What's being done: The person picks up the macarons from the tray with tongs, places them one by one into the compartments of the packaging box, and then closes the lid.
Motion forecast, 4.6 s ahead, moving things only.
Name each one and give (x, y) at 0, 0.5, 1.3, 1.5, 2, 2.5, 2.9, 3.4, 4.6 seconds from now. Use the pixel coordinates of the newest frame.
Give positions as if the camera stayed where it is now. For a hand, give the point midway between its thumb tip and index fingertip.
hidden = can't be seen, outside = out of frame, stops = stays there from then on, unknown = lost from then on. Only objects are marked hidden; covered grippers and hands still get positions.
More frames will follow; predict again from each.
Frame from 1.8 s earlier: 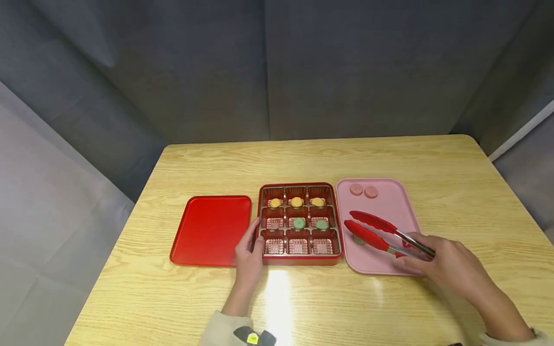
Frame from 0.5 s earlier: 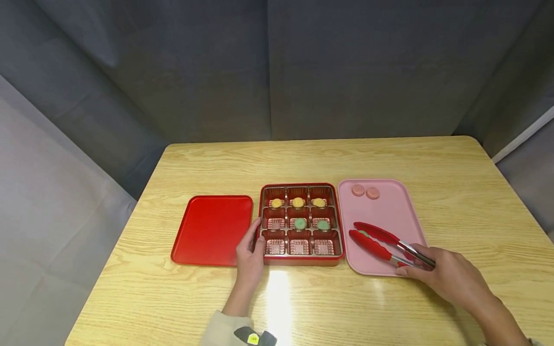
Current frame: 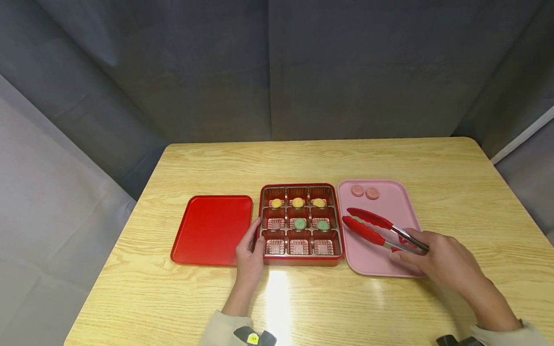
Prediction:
red and steel tongs: (396, 238) (391, 223) (333, 220) (325, 223) (316, 226) (316, 227) (320, 225) (342, 217) (404, 215)
green macaron: (357, 220) (353, 204) (296, 207) (288, 212) (279, 219) stops
right hand: (401, 242) (395, 229) (341, 222) (334, 225) (325, 227) (325, 228) (329, 227) (349, 220) (408, 218)

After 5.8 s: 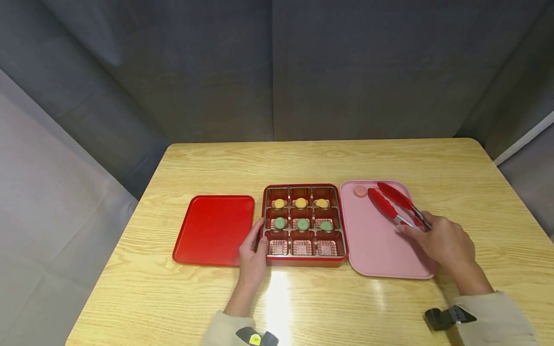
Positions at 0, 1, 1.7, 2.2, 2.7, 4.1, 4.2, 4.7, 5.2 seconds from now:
red and steel tongs: (409, 217) (411, 214) (414, 215) (409, 215) (396, 227) (382, 256) (382, 256) (387, 248) (398, 227)
right hand: (414, 220) (416, 217) (419, 217) (413, 218) (402, 233) (386, 258) (386, 257) (390, 250) (405, 233)

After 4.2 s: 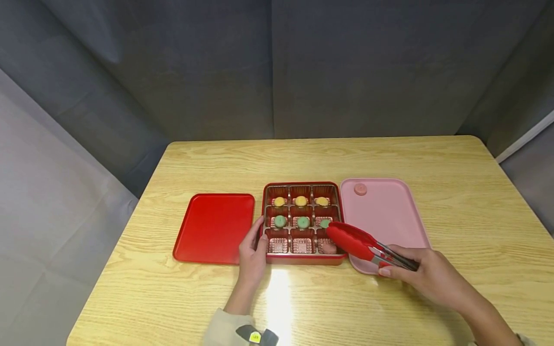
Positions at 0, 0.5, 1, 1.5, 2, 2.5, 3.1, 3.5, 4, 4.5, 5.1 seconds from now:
red and steel tongs: (383, 255) (387, 246) (398, 226) (401, 221) (397, 214) (396, 214) (397, 214) (399, 216) (394, 222) (380, 230) (367, 244)
pink macaron: (360, 189) (360, 189) (360, 189) (360, 189) (360, 189) (360, 189) (362, 188) (359, 188) (350, 192) (333, 205) (314, 227)
right hand: (386, 256) (390, 249) (405, 232) (406, 224) (404, 216) (402, 216) (404, 217) (406, 218) (400, 225) (385, 234) (373, 245)

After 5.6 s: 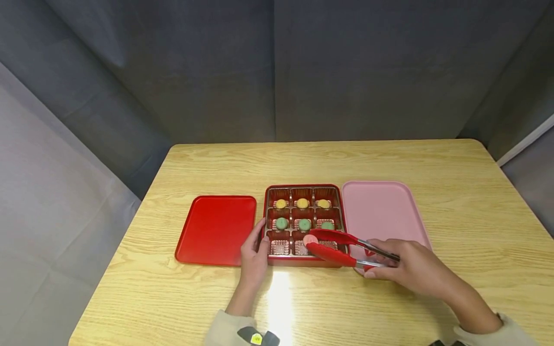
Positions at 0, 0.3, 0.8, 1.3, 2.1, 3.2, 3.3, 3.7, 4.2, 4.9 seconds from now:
red and steel tongs: (364, 254) (364, 257) (364, 258) (386, 242) (475, 226) (494, 236) stops
left hand: (274, 225) (274, 226) (274, 225) (274, 225) (274, 226) (273, 224) (267, 221) (227, 200) (195, 209) (196, 216)
right hand: (369, 256) (369, 259) (371, 259) (391, 242) (466, 233) (508, 233) unknown

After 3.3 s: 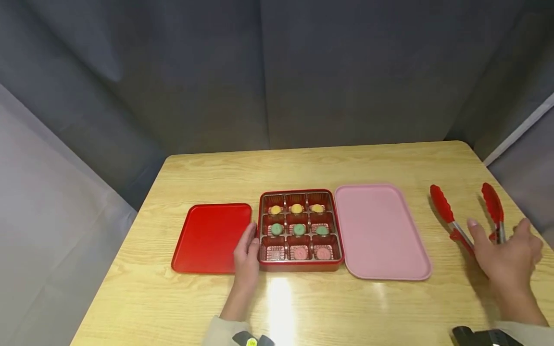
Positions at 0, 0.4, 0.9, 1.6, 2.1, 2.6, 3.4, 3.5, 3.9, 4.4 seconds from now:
red square box lid: (212, 238) (212, 238) (212, 238) (214, 238) (214, 238) (208, 238) (213, 217) (220, 212) (255, 204) (275, 203)
left hand: (263, 226) (223, 207) (191, 217) (192, 224) (193, 230) (188, 233) (183, 218) (191, 216) (221, 210) (241, 204)

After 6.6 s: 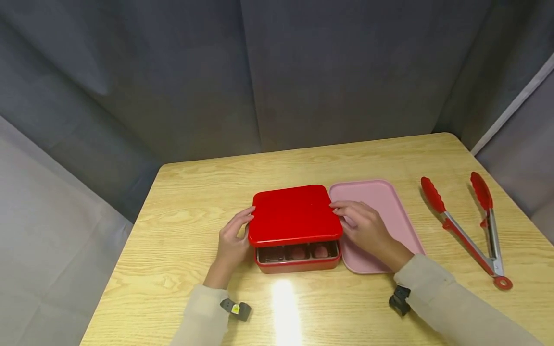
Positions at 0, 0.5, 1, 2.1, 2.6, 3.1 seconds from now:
red square box lid: (294, 215) (294, 223) stops
left hand: (262, 220) (264, 227) (262, 228) (275, 213) unknown
right hand: (341, 214) (340, 226) (341, 232) (323, 215) (322, 216) unknown

